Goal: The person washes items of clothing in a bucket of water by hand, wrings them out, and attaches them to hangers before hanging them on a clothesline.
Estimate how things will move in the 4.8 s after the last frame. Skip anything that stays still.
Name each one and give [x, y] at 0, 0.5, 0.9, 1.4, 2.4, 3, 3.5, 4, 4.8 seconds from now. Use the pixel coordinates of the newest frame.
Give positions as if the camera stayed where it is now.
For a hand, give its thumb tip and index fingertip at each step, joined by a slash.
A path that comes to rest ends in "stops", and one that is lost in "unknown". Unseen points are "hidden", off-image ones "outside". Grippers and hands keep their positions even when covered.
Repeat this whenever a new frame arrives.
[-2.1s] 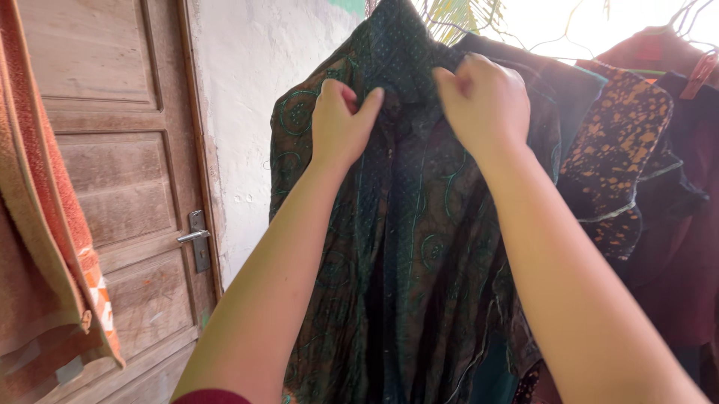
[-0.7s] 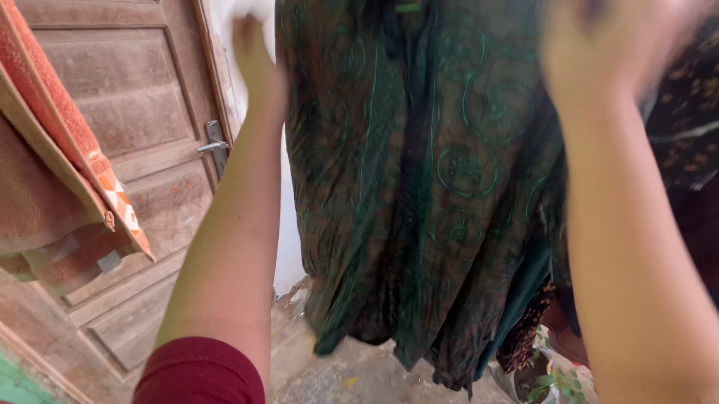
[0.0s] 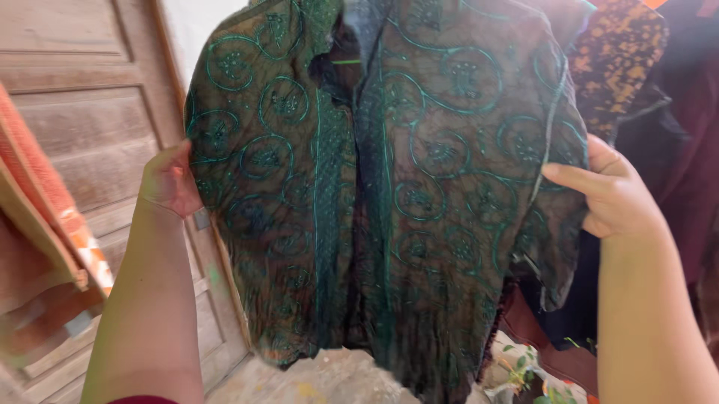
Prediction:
dark green patterned shirt: [376, 180] [345, 216] [359, 204] [377, 193] [358, 201] [354, 196] [369, 205] [366, 189] [333, 194]
left hand: [191, 141]/[213, 134] [128, 134]/[149, 128] [174, 169]/[165, 161] [155, 185]/[186, 187] [21, 136]/outside outside [142, 170]/[150, 175] [153, 150]/[148, 152] [112, 354]/[121, 354]
right hand: [552, 168]/[548, 136] [565, 161]/[575, 168] [553, 169]/[568, 176] [545, 164]/[560, 166] [531, 142]/[547, 141] [530, 140]/[526, 140] [371, 216]/[381, 204] [276, 204]/[283, 205] [340, 345]/[333, 340]

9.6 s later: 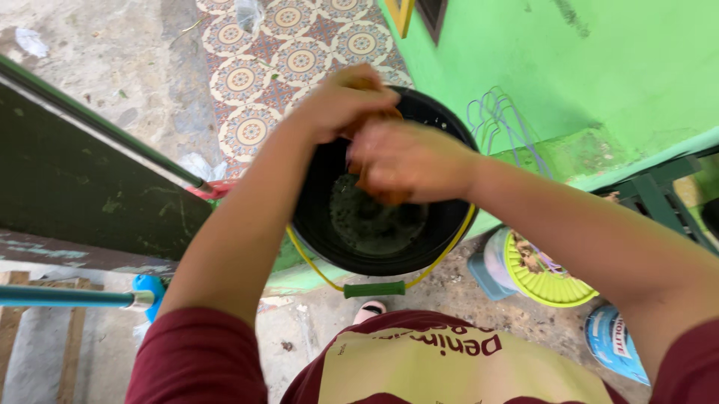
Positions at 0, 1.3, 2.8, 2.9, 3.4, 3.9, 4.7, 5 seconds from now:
orange cardigan: [376, 151] [440, 74] outside outside outside outside outside outside
green wire hanger: hidden [595, 112] hidden hidden hidden outside outside outside
left hand: [397, 103]/[387, 99] [393, 14]/[379, 23] outside outside outside outside unknown
right hand: [382, 194]/[375, 180] [604, 108]/[599, 102] unknown

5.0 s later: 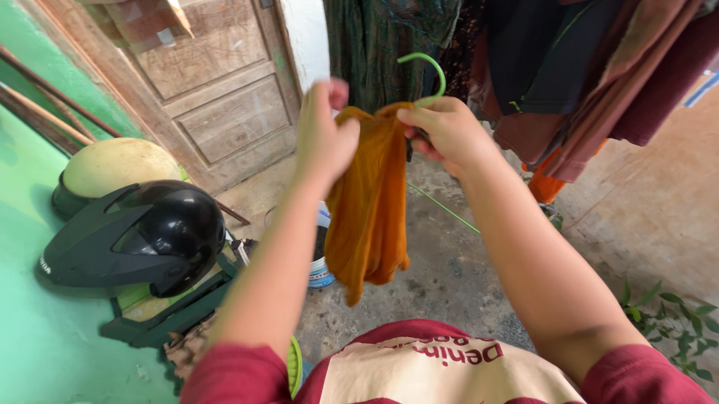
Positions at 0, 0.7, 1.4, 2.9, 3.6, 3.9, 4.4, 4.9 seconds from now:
orange cardigan: [368, 196] [380, 173] [393, 225] [399, 211] [423, 188] [426, 193] [414, 182] [409, 159]
green wire hanger: [427, 140] [433, 91] [517, 140] [560, 216] [517, 196] [479, 196] [480, 138] [489, 166]
left hand: [353, 124]/[345, 104] [373, 163]/[367, 159] [313, 210]/[295, 203] [372, 137]/[362, 134] [394, 86]/[431, 91] [406, 79]/[465, 94] [364, 88]/[422, 93] [343, 68]/[421, 64]
right hand: [402, 115]/[409, 129] [415, 94]/[428, 100] [463, 116]/[477, 117] [517, 183]/[529, 186] [509, 167]/[503, 181] [465, 165]/[460, 160] [455, 130]/[451, 142] [464, 134]/[470, 136]

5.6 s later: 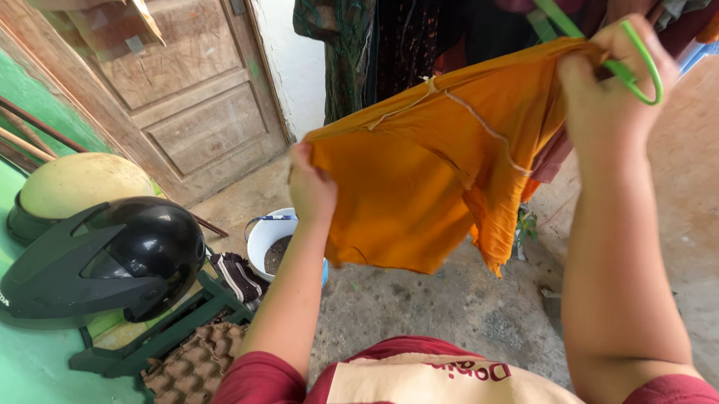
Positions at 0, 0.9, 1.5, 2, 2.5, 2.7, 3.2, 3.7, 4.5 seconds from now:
orange cardigan: [427, 168] [412, 247] [401, 213] [373, 188] [349, 219] [350, 235] [365, 197] [340, 160] [378, 197]
green wire hanger: [595, 56] [574, 194] [534, 241] [567, 233] [477, 239] [431, 231] [417, 162] [424, 116] [451, 153]
left hand: [323, 171]/[313, 140] [333, 166]/[338, 173] [368, 107]/[412, 118] [333, 91]/[389, 111] [376, 136]/[392, 158] [383, 173]/[365, 174] [387, 104]/[373, 102] [372, 50]/[354, 52] [404, 86]/[389, 88]
right hand: [590, 75]/[597, 76] [553, 215]/[563, 208] [499, 242]/[512, 238] [599, 225]/[583, 231] [471, 225]/[463, 239] [420, 210]/[415, 222] [469, 166]/[464, 172] [384, 233]/[378, 216] [421, 214]/[436, 204]

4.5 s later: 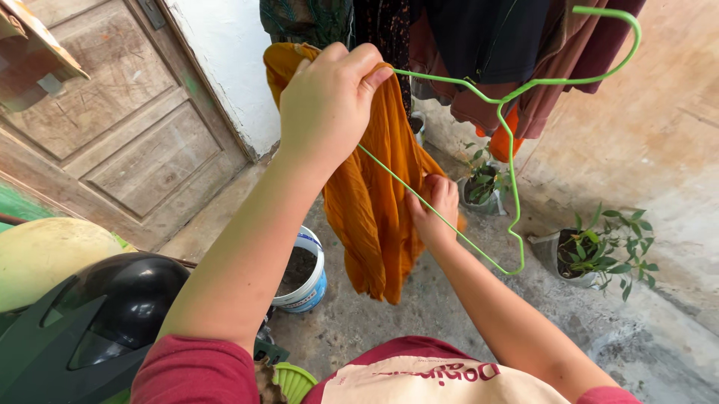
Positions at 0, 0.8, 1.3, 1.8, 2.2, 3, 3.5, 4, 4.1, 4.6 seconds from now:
orange cardigan: [376, 191] [394, 219] [420, 206] [421, 234] [371, 152] [308, 125] [266, 79] [249, 63] [254, 54] outside
green wire hanger: [455, 129] [387, 149] [414, 117] [375, 151] [354, 37] outside outside outside outside outside
left hand: [388, 67]/[370, 72] [319, 136]/[312, 143] [321, 114]/[319, 120] [311, 130]/[308, 135] [208, 107]/[228, 116] [247, 115]/[253, 119] [80, 73]/[100, 65] [39, 38]/[56, 49] [64, 47]/[78, 59] outside
right hand: [417, 195]/[430, 181] [467, 165]/[464, 160] [513, 139]/[521, 126] [456, 159]/[468, 161] [446, 67]/[454, 72] outside outside outside outside outside

